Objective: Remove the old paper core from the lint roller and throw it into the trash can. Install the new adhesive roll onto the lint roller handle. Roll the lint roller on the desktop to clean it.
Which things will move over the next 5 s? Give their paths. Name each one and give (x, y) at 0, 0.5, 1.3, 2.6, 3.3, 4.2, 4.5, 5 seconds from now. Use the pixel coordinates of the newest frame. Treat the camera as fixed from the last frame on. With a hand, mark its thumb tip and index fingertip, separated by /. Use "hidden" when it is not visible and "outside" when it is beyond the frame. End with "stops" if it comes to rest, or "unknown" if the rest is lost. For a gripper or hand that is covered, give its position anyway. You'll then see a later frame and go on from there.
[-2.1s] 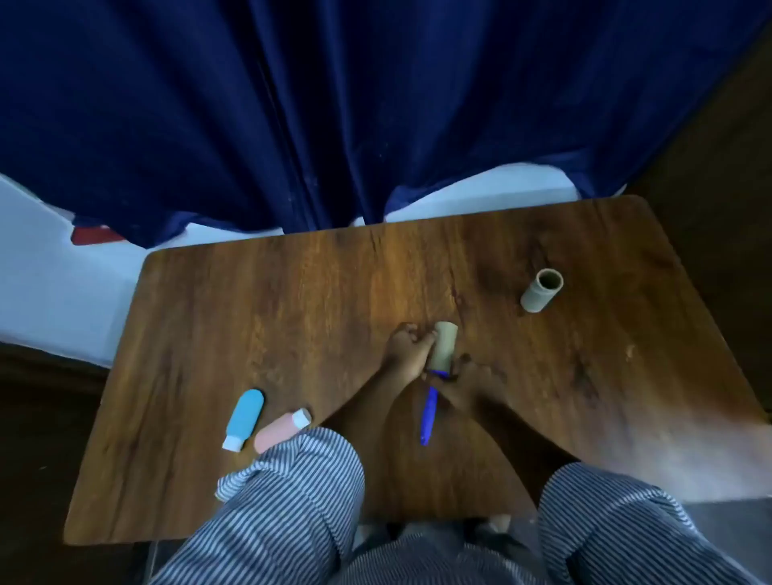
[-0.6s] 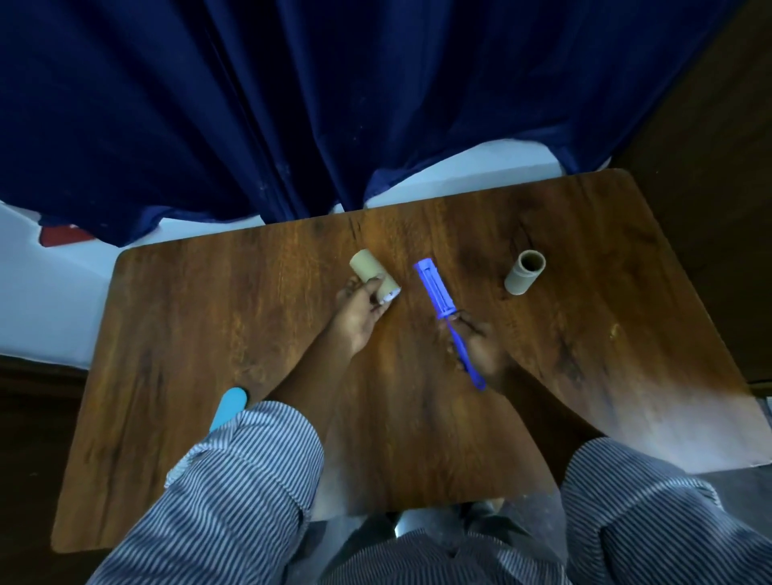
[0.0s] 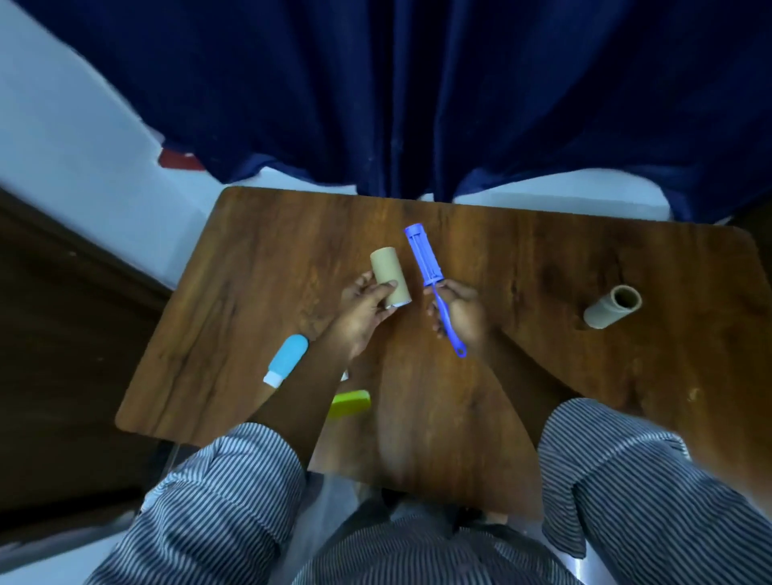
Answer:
brown cardboard core: (390, 276) (182, 428) (169, 509) hidden hidden hidden hidden hidden
blue lint roller handle: (434, 286) (201, 418) (141, 502) (699, 357) outside (752, 379) (668, 361) (603, 365)
white adhesive roll: (612, 306) (612, 306) (612, 306) (612, 306) (617, 288) (628, 330) (591, 326) (550, 337)
left hand: (395, 286)/(387, 274) (191, 437)/(188, 428) (155, 532)/(153, 524) (585, 328)/(589, 313) (623, 273)/(615, 269) (631, 308)/(627, 303) (555, 324)/(540, 306) (514, 389)/(493, 331)
right hand: (438, 289)/(425, 295) (240, 407)/(233, 419) (207, 487)/(208, 497) (633, 348)/(612, 346) (698, 380)/(676, 381) (659, 360)/(646, 370) (600, 360)/(595, 366) (563, 363)/(560, 367)

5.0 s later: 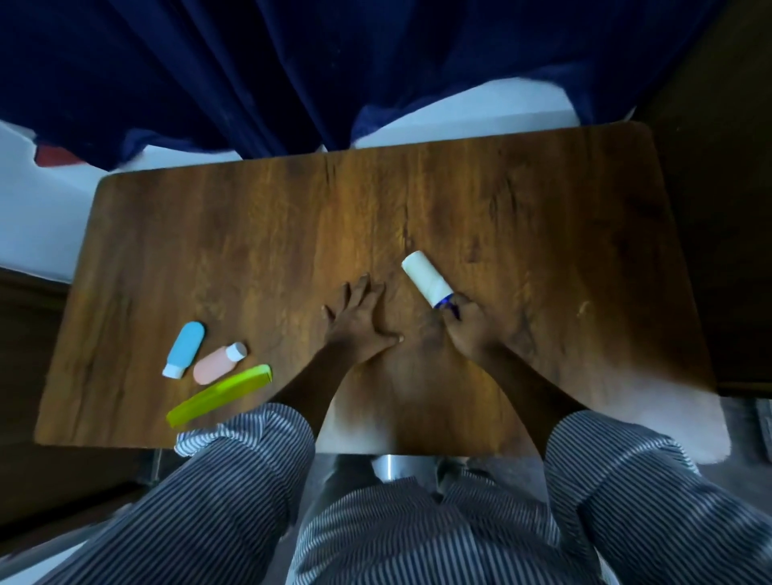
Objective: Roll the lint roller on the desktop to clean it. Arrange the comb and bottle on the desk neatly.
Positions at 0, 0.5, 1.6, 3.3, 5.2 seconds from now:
blue lint roller handle: (446, 303) (533, 259) (518, 338) (456, 285) (456, 285)
white adhesive roll: (427, 279) (522, 229) (510, 305) (448, 249) (448, 249)
pink bottle with white cap: (218, 363) (218, 363) (218, 363) (215, 361) (310, 229)
left hand: (402, 337)/(381, 282) (403, 337)/(380, 281) (403, 341)/(381, 286) (206, 366)/(211, 349) (234, 349)/(239, 338)
right hand: (444, 303)/(451, 305) (531, 258)/(536, 266) (515, 347)/(519, 346) (260, 333)/(260, 328) (271, 345)/(275, 320)

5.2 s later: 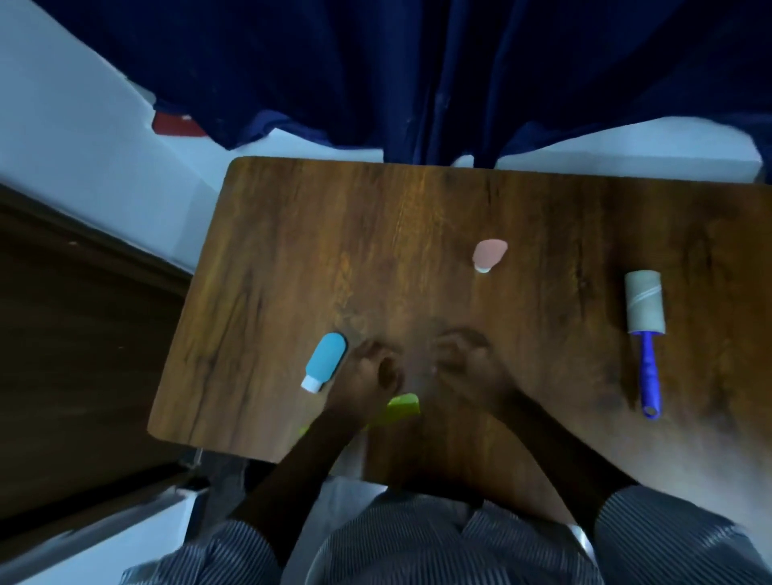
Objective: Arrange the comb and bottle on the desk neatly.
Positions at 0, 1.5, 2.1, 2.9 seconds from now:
light blue bottle with white cap: (323, 361) (325, 359) (415, 255) (413, 265)
lime green comb: (388, 409) (388, 409) (388, 409) (448, 297)
left hand: (397, 375)/(397, 361) (324, 369)/(314, 372) (409, 276)/(405, 261) (381, 314)/(380, 293)
right hand: (434, 375)/(434, 347) (335, 373)/(346, 372) (420, 272)/(425, 254) (452, 309)/(459, 283)

